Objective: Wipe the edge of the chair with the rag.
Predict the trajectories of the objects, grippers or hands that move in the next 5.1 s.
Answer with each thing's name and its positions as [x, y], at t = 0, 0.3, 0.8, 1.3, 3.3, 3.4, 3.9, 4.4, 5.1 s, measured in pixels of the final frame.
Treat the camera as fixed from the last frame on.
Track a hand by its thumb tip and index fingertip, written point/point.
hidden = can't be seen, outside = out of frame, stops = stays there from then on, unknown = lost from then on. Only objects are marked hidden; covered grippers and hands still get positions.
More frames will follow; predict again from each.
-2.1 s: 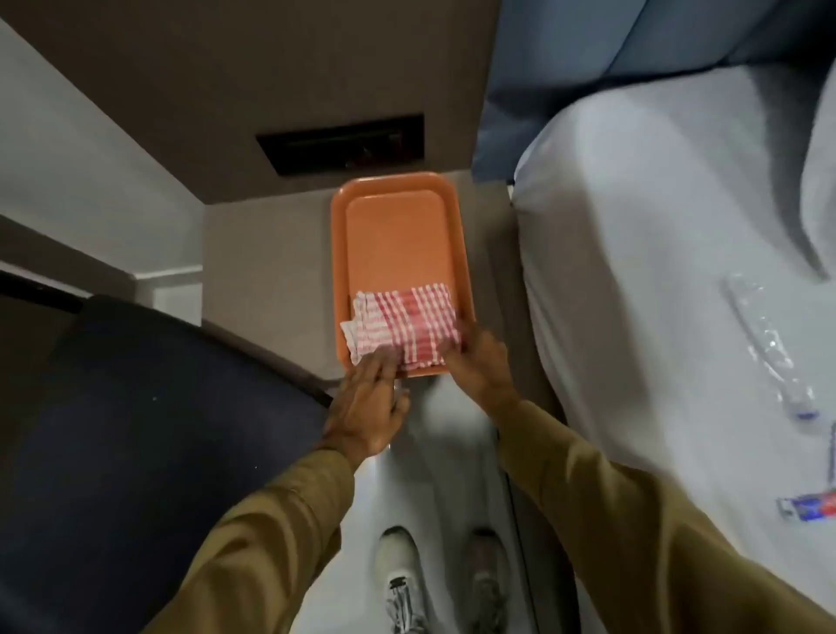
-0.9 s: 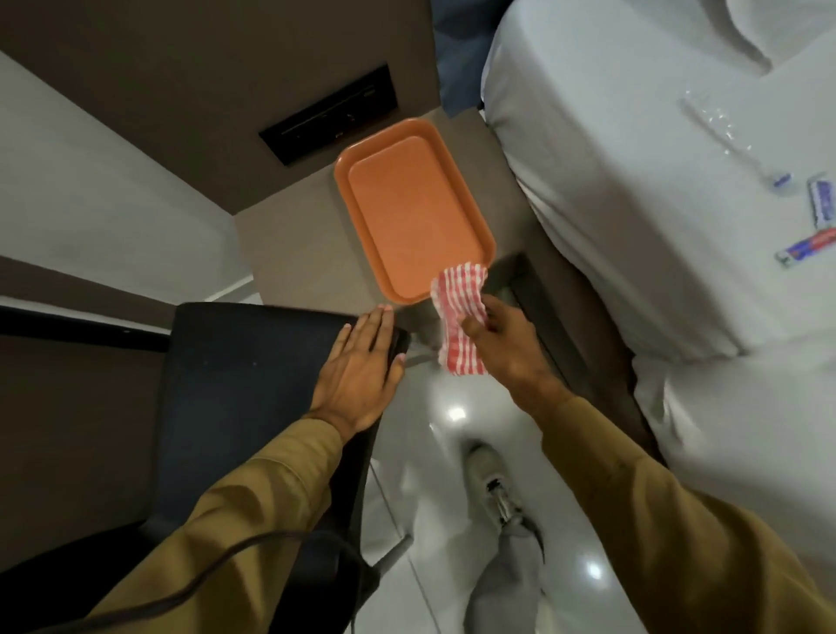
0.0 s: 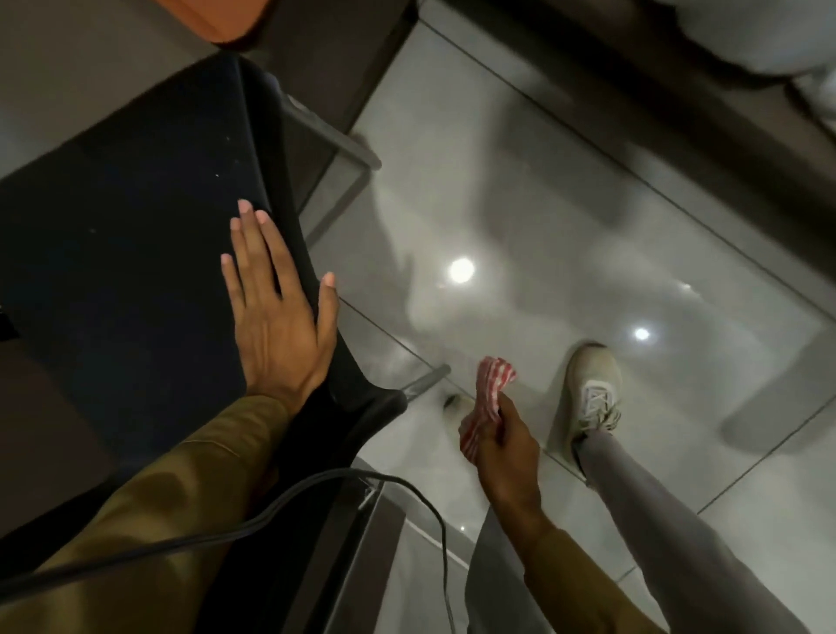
red and white checkered rag: [486, 403] [473, 373] [404, 382] [426, 364] [404, 371] [411, 369] [411, 370] [433, 361] [413, 395]
left hand: [323, 268]/[254, 217] [348, 269]/[282, 216] [354, 277]/[295, 227] [355, 273]/[299, 225] [349, 271]/[297, 218] [349, 270]/[296, 219] [348, 277]/[299, 225] [350, 273]/[302, 221] [365, 290]/[304, 231]
right hand: [490, 413]/[486, 389] [484, 391]/[476, 374] [422, 419]/[410, 410] [432, 377]/[430, 361] [420, 397]/[409, 372] [424, 395]/[416, 369] [426, 396]/[405, 372] [431, 380]/[421, 361] [430, 415]/[410, 395]

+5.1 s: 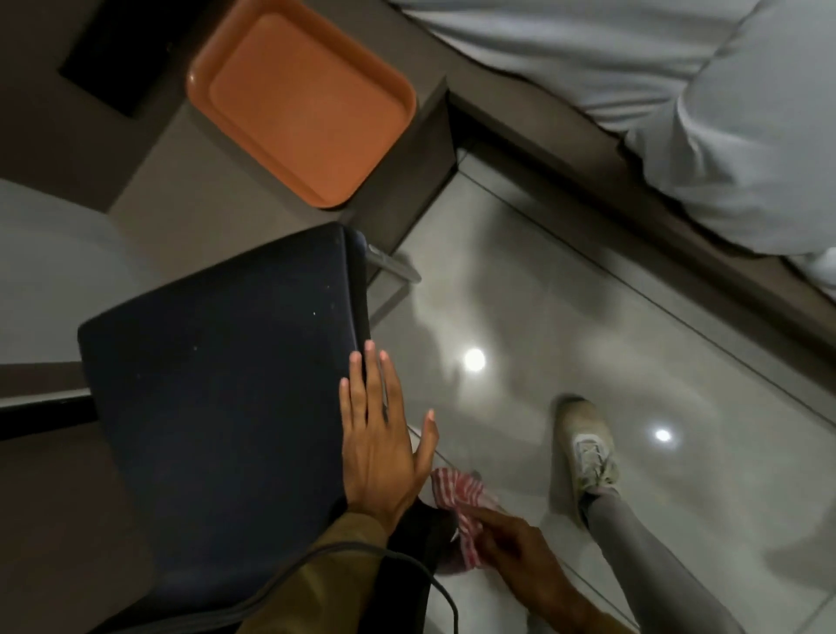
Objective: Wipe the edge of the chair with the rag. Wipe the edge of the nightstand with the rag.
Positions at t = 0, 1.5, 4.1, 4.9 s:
red and white checkered rag: [460, 510] [391, 227] [394, 236] [392, 236]
left hand: [425, 406]/[376, 353] [363, 209]/[326, 186] [350, 207]/[313, 184] [355, 210]/[319, 187]
right hand: [479, 534]/[459, 511] [393, 243]/[386, 221] [392, 256]/[387, 239] [388, 253]/[384, 239]

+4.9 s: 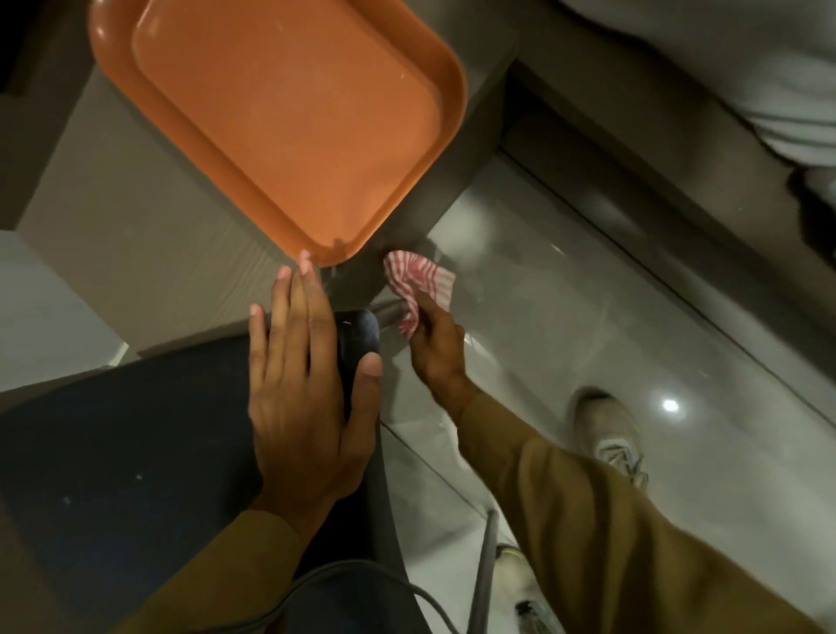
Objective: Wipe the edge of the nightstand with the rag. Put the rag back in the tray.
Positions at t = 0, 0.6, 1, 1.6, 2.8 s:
red and white checkered rag: [417, 284] [391, 314] [418, 300] [260, 143] [317, 128]
left hand: [368, 343]/[308, 275] [365, 356]/[311, 284] [383, 350]/[333, 274] [244, 178]/[216, 143] [351, 201]/[330, 201]
right hand: [411, 311]/[405, 286] [403, 365]/[388, 317] [464, 336]/[439, 268] [293, 68]/[293, 79] [367, 55]/[378, 75]

